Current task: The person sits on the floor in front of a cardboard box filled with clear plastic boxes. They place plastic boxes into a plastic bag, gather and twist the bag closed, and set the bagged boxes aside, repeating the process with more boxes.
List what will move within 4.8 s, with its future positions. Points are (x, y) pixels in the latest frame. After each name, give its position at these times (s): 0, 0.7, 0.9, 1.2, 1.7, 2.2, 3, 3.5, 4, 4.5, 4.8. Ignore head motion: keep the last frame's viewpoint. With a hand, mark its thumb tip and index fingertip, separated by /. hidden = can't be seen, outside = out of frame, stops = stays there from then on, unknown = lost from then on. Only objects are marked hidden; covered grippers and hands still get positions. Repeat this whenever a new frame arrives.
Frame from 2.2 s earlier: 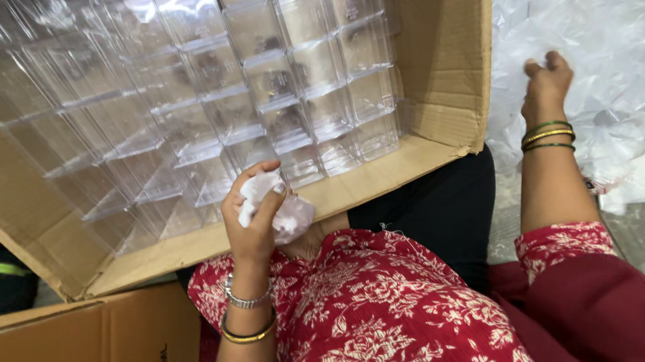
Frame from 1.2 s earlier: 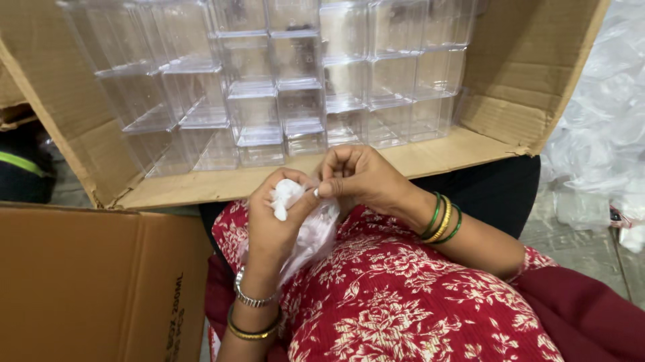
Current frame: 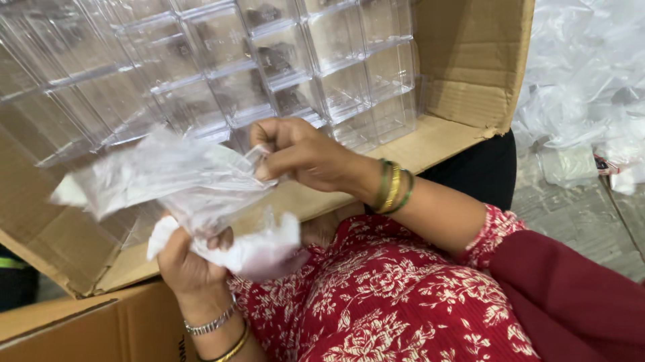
bundle of thin plastic bags: (247, 251) (241, 238) (267, 243) (282, 232) (317, 235) (331, 212) (319, 219) (303, 245) (284, 259) (241, 250) (249, 250)
thin clear plastic bag: (171, 179) (196, 148) (207, 156) (254, 154) (387, 228) (579, 62) hidden hidden hidden hidden hidden
clear plastic box: hidden (222, 163) (231, 166) (268, 167) (381, 218) (579, 60) hidden hidden hidden hidden hidden
thin clear plastic bag: hidden hidden hidden hidden hidden hidden hidden (311, 230) (287, 226) (249, 172) (242, 166)
left hand: (193, 219)/(199, 213) (198, 177)/(198, 172) (229, 182)/(222, 174) (238, 188)/(237, 178) (323, 177)/(320, 180) (317, 181)/(319, 166) (315, 187)/(302, 180) (292, 204)/(283, 202) (245, 207)/(252, 208) (208, 189)/(204, 194) (206, 191)/(197, 185)
right hand: (257, 160)/(260, 154) (257, 152)/(239, 124) (280, 140)/(260, 129) (309, 150)/(286, 152) (367, 180)/(353, 197) (621, 63)/(612, 53) (331, 201)/(327, 183) (309, 188)/(308, 180) (283, 173)/(289, 186) (238, 149)/(230, 140) (245, 174)/(234, 150)

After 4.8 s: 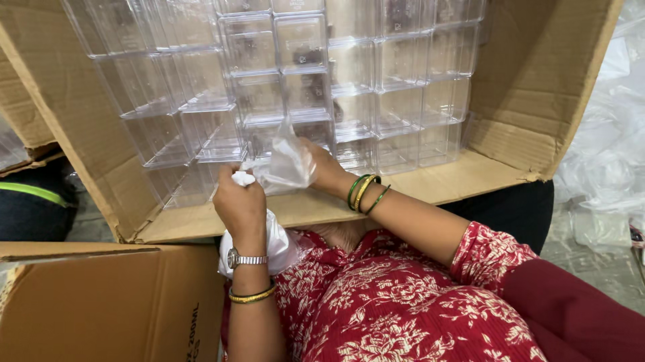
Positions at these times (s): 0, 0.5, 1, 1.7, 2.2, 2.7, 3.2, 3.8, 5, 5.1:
bundle of thin plastic bags: (272, 241) (274, 243) (275, 245) (295, 268) (297, 278) (302, 277) (293, 270) (294, 274) (331, 239) (335, 239)
thin clear plastic bag: (284, 161) (292, 174) (293, 177) (331, 217) (326, 225) (318, 210) (311, 246) (332, 247) (597, 152) hidden
clear plastic box: hidden (276, 174) (281, 174) (321, 210) (320, 217) (316, 210) (304, 238) (328, 241) (595, 152) hidden
left hand: (248, 176)/(240, 169) (264, 185)/(256, 171) (263, 190)/(257, 190) (285, 200)/(275, 207) (276, 203)/(273, 197) (266, 205)/(274, 200) (263, 212)/(272, 210) (291, 208)/(292, 215) (318, 210)/(323, 196) (327, 214)/(328, 201)
right hand: (284, 170)/(280, 146) (290, 171)/(285, 161) (291, 175)/(288, 163) (318, 181)/(320, 186) (313, 187)/(315, 181) (294, 197)/(290, 175) (307, 197)/(299, 169) (314, 192)/(301, 186) outside outside

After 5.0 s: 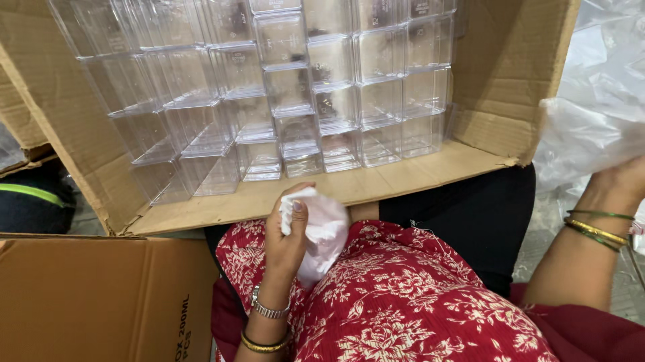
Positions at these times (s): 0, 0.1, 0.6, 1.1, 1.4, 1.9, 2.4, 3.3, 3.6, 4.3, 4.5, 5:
bundle of thin plastic bags: (319, 231) (323, 232) (319, 225) (333, 221) (324, 224) (312, 222) (326, 231) (323, 232) (327, 236) (319, 243) (315, 249) (314, 262)
thin clear plastic bag: hidden hidden hidden hidden hidden hidden hidden (311, 235) (323, 243) (319, 238) (324, 234) (343, 209)
left hand: (305, 203)/(310, 190) (315, 208)/(315, 195) (327, 207)/(325, 194) (351, 213)/(330, 176) (331, 194)/(317, 175) (319, 193)/(311, 176) (323, 191)/(323, 180) (323, 196)/(313, 186) (342, 206)/(324, 185) (328, 201)/(321, 199) (325, 201)/(320, 195) (305, 209)/(310, 219)
right hand: (640, 115)/(631, 111) outside (547, 137)/(557, 125) (334, 248)/(321, 218) (312, 265)/(300, 233) (314, 272)/(300, 255) (329, 206)/(326, 194) (339, 198)/(335, 191) (340, 191)/(338, 190) (353, 192)/(352, 177) (350, 193)/(345, 181) (384, 164)/(381, 176)

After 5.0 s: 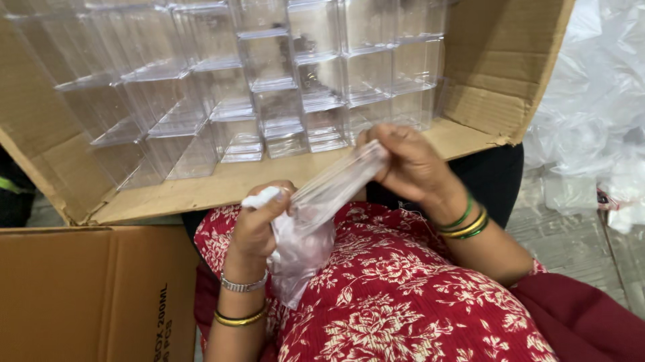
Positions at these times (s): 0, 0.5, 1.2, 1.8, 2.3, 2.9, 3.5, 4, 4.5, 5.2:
bundle of thin plastic bags: (297, 246) (230, 226) (211, 228) (215, 223) (251, 226) (297, 230) (308, 201) (237, 213) (246, 221) (246, 219)
thin clear plastic bag: (328, 191) (239, 176) (241, 182) (220, 161) (275, 165) (350, 182) (551, 132) hidden hidden hidden
clear plastic box: hidden hidden hidden (212, 153) (263, 160) (340, 178) (550, 130) hidden hidden hidden
clear plastic box: hidden hidden hidden hidden hidden hidden hidden hidden outside (213, 37)
left hand: (287, 191)/(293, 201) (198, 152)/(183, 157) (210, 163)/(154, 145) (187, 148)/(181, 151) (227, 154)/(228, 154) (292, 156)/(291, 156) (300, 160)/(298, 143) (201, 150)/(196, 151) (224, 169)/(216, 161) (221, 164)/(204, 156)
right hand: (371, 143)/(368, 156) (242, 131)/(235, 111) (231, 146)/(218, 128) (236, 136)/(225, 123) (279, 132)/(260, 130) (342, 156)/(320, 149) (633, 115)/(616, 119) (615, 67)/(614, 66) outside (210, 73)/(214, 5)

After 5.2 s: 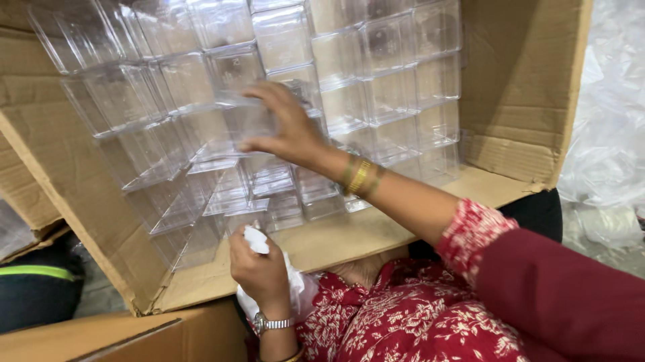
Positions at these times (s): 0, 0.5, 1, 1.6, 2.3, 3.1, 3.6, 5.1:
bundle of thin plastic bags: (287, 285) (270, 280) (267, 279) (236, 252) (233, 250) (298, 238) (356, 256) (350, 270)
clear plastic box: (247, 121) (358, 160) (348, 185) (350, 190) (355, 197) (359, 196) (366, 191) (366, 191)
clear plastic box: (247, 219) (278, 215) (306, 215) (386, 197) stops
clear plastic box: hidden hidden hidden (185, 190) (199, 189) (262, 177) stops
left hand: (259, 232)/(243, 227) (257, 217)/(239, 213) (246, 213)/(237, 220) (198, 185)/(162, 187) (207, 185)/(174, 194) (282, 192)/(262, 176) (329, 217)/(330, 195) (338, 225)/(333, 222)
right hand: (247, 152)/(251, 98) (353, 174)/(363, 132) (285, 224)/(272, 195) (353, 215)/(350, 183) (358, 215)/(357, 199) (357, 215)/(361, 205) (359, 240)/(346, 233) (380, 216)/(371, 209)

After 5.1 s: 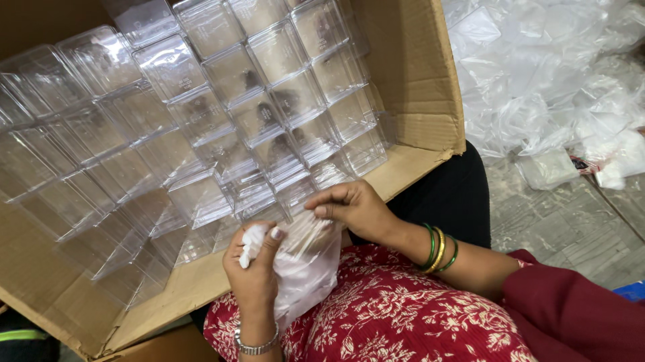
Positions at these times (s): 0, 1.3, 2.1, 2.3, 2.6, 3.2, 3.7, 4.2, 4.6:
bundle of thin plastic bags: (295, 271) (267, 277) (281, 265) (282, 266) (291, 276) (299, 274) (291, 260) (294, 254) (296, 253)
thin clear plastic bag: (305, 241) (271, 217) (303, 202) (307, 206) (308, 209) (329, 225) (362, 225) (529, 91) (517, 85)
clear plastic box: (296, 193) (284, 191) (300, 194) (302, 197) (305, 204) (321, 217) (342, 212) (525, 91) (517, 85)
left hand: (275, 231)/(272, 228) (251, 216)/(232, 218) (284, 204)/(278, 189) (286, 203)/(286, 192) (281, 207)/(287, 208) (282, 204)/(287, 214) (278, 210)/(274, 203) (277, 213)/(274, 205) (287, 223)/(275, 212)
right hand: (317, 213)/(308, 208) (278, 195)/(269, 186) (330, 189)/(307, 172) (334, 186)/(316, 168) (320, 182)/(306, 174) (323, 179)/(308, 185) (357, 172)/(347, 175) (616, 90)/(597, 81) (469, 83)/(477, 76)

